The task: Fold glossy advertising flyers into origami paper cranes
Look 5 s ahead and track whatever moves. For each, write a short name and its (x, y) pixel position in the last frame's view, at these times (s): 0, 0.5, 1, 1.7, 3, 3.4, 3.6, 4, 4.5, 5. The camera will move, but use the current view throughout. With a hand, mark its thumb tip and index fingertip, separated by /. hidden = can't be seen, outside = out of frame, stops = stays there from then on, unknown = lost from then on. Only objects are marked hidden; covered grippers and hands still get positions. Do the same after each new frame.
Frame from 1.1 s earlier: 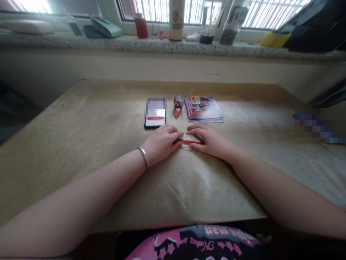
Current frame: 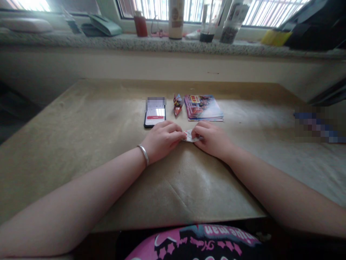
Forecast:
left hand: (181, 137)/(185, 139) (182, 143)/(187, 144) (181, 141)/(185, 138) (181, 139)/(180, 136) (182, 141)/(181, 139) (183, 141)/(183, 141) (183, 142)/(184, 142) (183, 143)/(183, 143) (178, 143)/(177, 145) (179, 145)/(179, 145)
right hand: (196, 139)/(194, 140) (196, 144)/(191, 142) (194, 137)/(191, 133) (188, 138)/(189, 130) (191, 138)/(190, 141) (190, 141)/(186, 142) (191, 143)/(186, 143) (193, 143)/(189, 144) (197, 142)/(193, 144) (190, 144)/(191, 143)

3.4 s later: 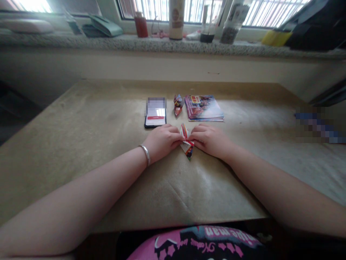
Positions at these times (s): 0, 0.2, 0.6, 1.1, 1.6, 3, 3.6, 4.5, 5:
partly folded red and white flyer: (187, 142) (187, 141) (187, 141) (187, 140) (187, 141) (185, 135) stops
left hand: (183, 141)/(184, 142) (183, 142)/(184, 143) (183, 143)/(183, 144) (178, 144)/(177, 145) (180, 145)/(179, 145) (182, 144)/(185, 140) (173, 142)/(169, 143) (181, 141)/(176, 140) (182, 140)/(176, 141)
right hand: (191, 141)/(187, 143) (191, 143)/(187, 143) (194, 143)/(189, 144) (197, 142)/(194, 144) (190, 144)/(191, 143) (194, 140)/(188, 141) (203, 139)/(199, 143) (187, 142)/(187, 142) (187, 141)/(187, 139)

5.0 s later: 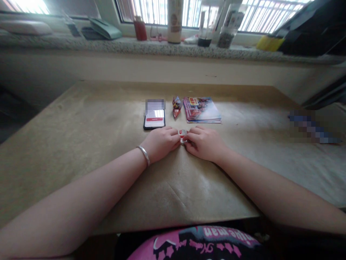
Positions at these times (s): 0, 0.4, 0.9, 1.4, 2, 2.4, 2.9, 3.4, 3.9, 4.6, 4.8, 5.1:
left hand: (181, 142)/(176, 142) (180, 140)/(175, 141) (178, 143)/(181, 141) (175, 144)/(185, 141) (178, 143)/(184, 140) (180, 142)/(183, 141) (178, 143)/(181, 141) (178, 143)/(182, 141) (178, 143)/(181, 142) (174, 143)/(178, 144) (172, 143)/(175, 145) (171, 143)/(171, 146)
right hand: (186, 142)/(186, 141) (186, 140)/(188, 143) (186, 140)/(187, 142) (186, 139)/(188, 140) (188, 139)/(191, 142) (188, 140)/(186, 141) (188, 139)/(187, 140) (188, 140)/(185, 141) (189, 143)/(183, 142) (192, 143)/(188, 144) (194, 142)/(189, 144) (196, 142)/(192, 144)

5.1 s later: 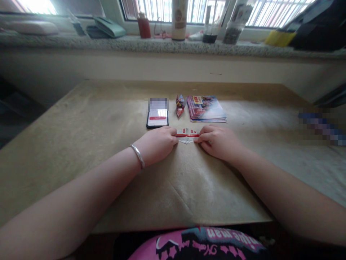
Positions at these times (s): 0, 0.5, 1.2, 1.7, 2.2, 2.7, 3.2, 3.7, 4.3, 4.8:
partly folded red and white flyer: (187, 135) (188, 135) (190, 144) (188, 144) (187, 143) (189, 139) stops
left hand: (174, 142)/(174, 145) (176, 143)/(175, 145) (182, 144)/(186, 141) (187, 148)/(187, 142) (188, 159)/(189, 141) (180, 141)/(188, 142) (184, 143)/(180, 144) (183, 142)/(179, 142) (183, 145)/(179, 145) (178, 145)/(186, 143)
right hand: (200, 141)/(196, 144) (202, 139)/(197, 143) (202, 142)/(192, 145) (193, 150)/(192, 144) (197, 146)/(191, 145) (193, 145)/(191, 144) (190, 146)/(189, 143) (189, 146)/(189, 144) (188, 141)/(190, 142) (191, 141)/(191, 141)

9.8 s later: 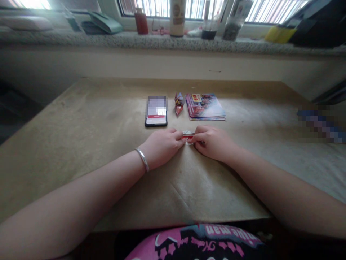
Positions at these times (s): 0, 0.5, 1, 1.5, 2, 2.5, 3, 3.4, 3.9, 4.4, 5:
left hand: (179, 145)/(183, 143) (179, 145)/(182, 144) (175, 145)/(178, 145) (173, 143)/(177, 146) (180, 140)/(182, 135) (183, 141)/(183, 135) (182, 141)/(182, 136) (181, 140)/(187, 128) (180, 139)/(185, 138) (183, 143)/(184, 142) (182, 143)/(181, 142)
right hand: (195, 142)/(190, 144) (197, 143)/(192, 144) (204, 144)/(197, 147) (204, 143)/(201, 145) (191, 139)/(190, 133) (192, 140)/(189, 134) (190, 136)/(192, 134) (191, 135)/(189, 134) (191, 139)/(193, 139) (192, 139)/(191, 141) (192, 145)/(191, 144)

